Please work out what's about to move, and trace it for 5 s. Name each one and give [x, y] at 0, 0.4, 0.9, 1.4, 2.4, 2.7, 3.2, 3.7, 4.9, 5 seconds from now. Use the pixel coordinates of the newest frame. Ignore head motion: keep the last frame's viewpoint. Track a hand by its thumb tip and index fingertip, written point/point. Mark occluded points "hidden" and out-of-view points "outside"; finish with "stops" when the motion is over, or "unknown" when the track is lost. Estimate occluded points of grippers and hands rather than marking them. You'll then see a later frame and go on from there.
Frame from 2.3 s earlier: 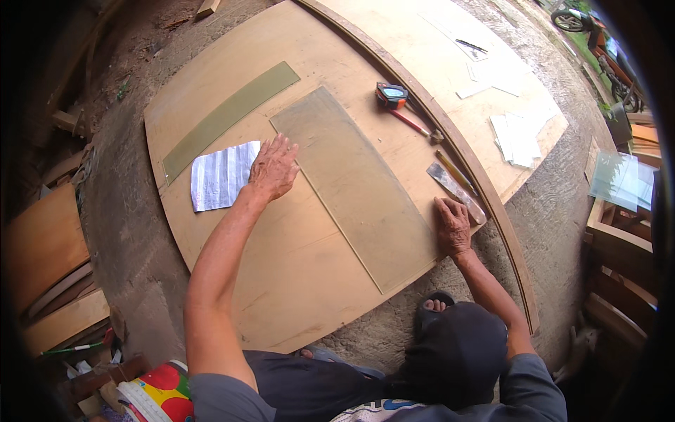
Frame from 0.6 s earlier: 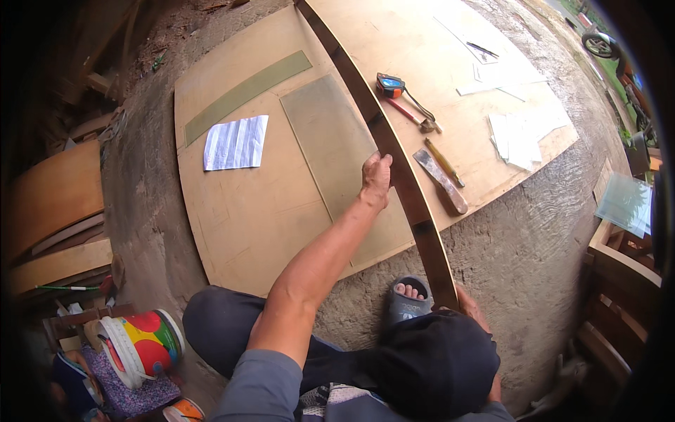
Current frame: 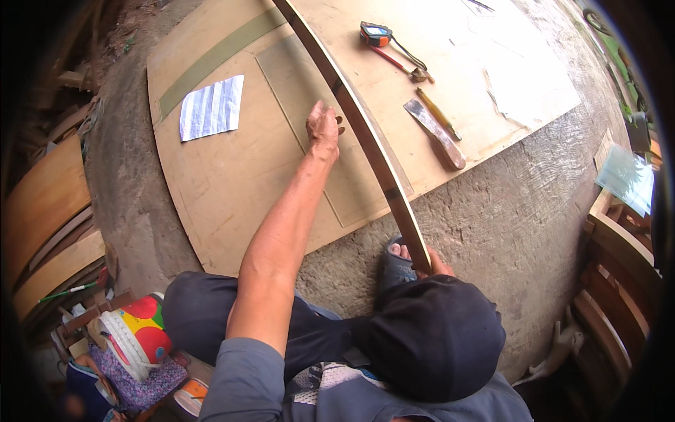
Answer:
long wooden straightedge: [354, 114] [352, 108] [357, 114] [355, 106] [343, 90] [333, 100] [331, 100] [313, 78] [308, 78] [307, 77]
left hand: [332, 107]/[320, 102] [335, 107]/[324, 102] [329, 106]/[321, 102] [314, 84]/[311, 82] [303, 80]/[291, 70] [327, 98]/[303, 86] [321, 100]/[305, 85] [336, 96]/[298, 81] [340, 103]/[303, 82] [340, 103]/[303, 82]
right hand: [417, 270]/[421, 246] [418, 276]/[425, 250] [415, 275]/[424, 248] [416, 272]/[428, 244] [411, 275]/[428, 236] [397, 237]/[411, 221] [387, 219]/[403, 221] [381, 222]/[397, 223] stops

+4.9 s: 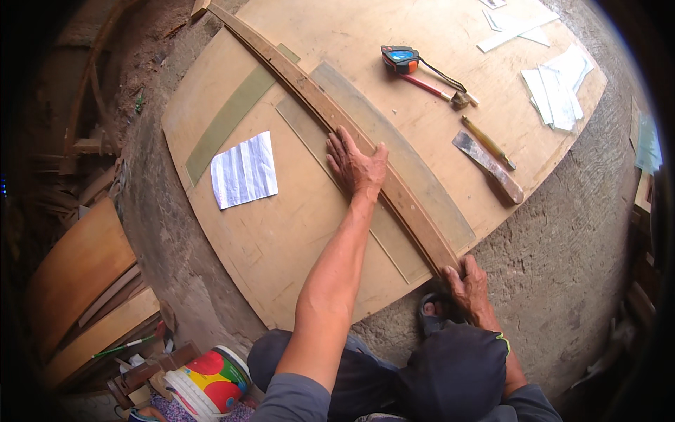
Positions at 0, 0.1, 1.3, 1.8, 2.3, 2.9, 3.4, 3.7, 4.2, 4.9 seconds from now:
long wooden straightedge: [340, 123] [339, 124] [350, 133] [349, 133] [345, 129] [344, 128] [347, 132] [350, 136] [355, 140] [350, 135]
right hand: [448, 271]/[459, 267] [448, 270]/[460, 267] [447, 269]/[460, 269] [448, 269]/[461, 268] [449, 270]/[460, 268] [449, 271]/[460, 268] [450, 268]/[462, 268] [450, 267]/[462, 266] [448, 268]/[460, 268] [466, 249]/[476, 249]

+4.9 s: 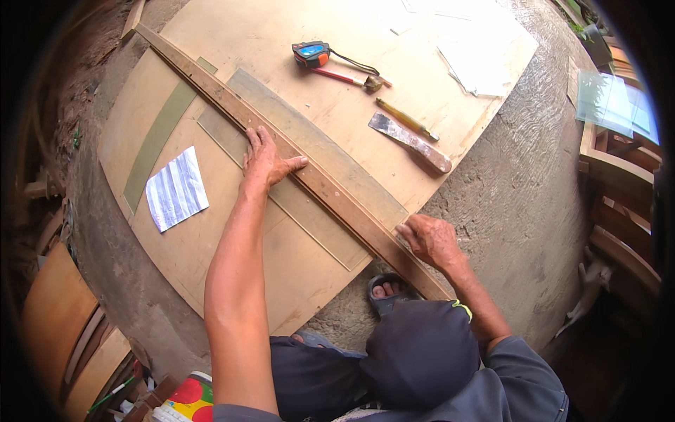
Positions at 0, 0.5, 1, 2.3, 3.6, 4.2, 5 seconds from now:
long wooden straightedge: [270, 136] [271, 133] [277, 139] [266, 130] [259, 117] stops
yellow-handled glass cutter: [406, 119] [405, 117] [421, 238] [406, 242] [248, 86] [251, 89] [244, 82]
left hand: [305, 162]/[256, 127] [310, 160]/[260, 127] [312, 158]/[261, 124] [314, 161]/[262, 126] [326, 164]/[273, 130] unknown
right hand: [402, 226]/[413, 224] [417, 120]/[416, 112] [407, 233]/[412, 227] [395, 234]/[395, 224] [236, 86]/[241, 83] stops

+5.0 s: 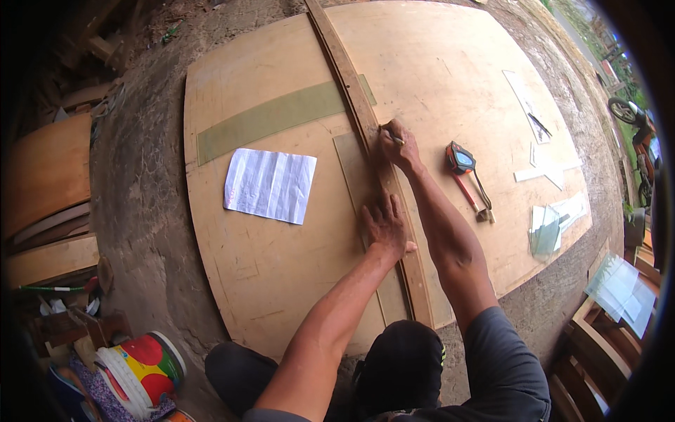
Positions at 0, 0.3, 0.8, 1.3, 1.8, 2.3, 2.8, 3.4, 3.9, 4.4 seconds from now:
long wooden straightedge: [385, 174] [385, 175] [383, 173] [382, 175] [382, 177] [383, 179] [382, 184] [384, 187] [383, 173] [451, 182]
yellow-handled glass cutter: [392, 135] [391, 134] [388, 133] [384, 133] [383, 134] [393, 160] [426, 269] [445, 343] hidden hidden
left hand: [414, 250]/[391, 195] [414, 249]/[390, 196] [413, 249]/[390, 195] [408, 249]/[388, 196] [408, 248]/[388, 196] [407, 249]/[388, 195] [404, 246]/[386, 194] [405, 244]/[383, 191] [407, 238]/[379, 191] [459, 240]/[437, 207]
right hand: [384, 131]/[384, 129] [384, 130]/[384, 128] [382, 131]/[381, 129] [378, 133]/[380, 131] [377, 134]/[381, 133] [390, 159]/[389, 156] [418, 265]/[421, 259] [436, 338]/[438, 334] [419, 350]/[432, 334] [443, 360]/[457, 347]

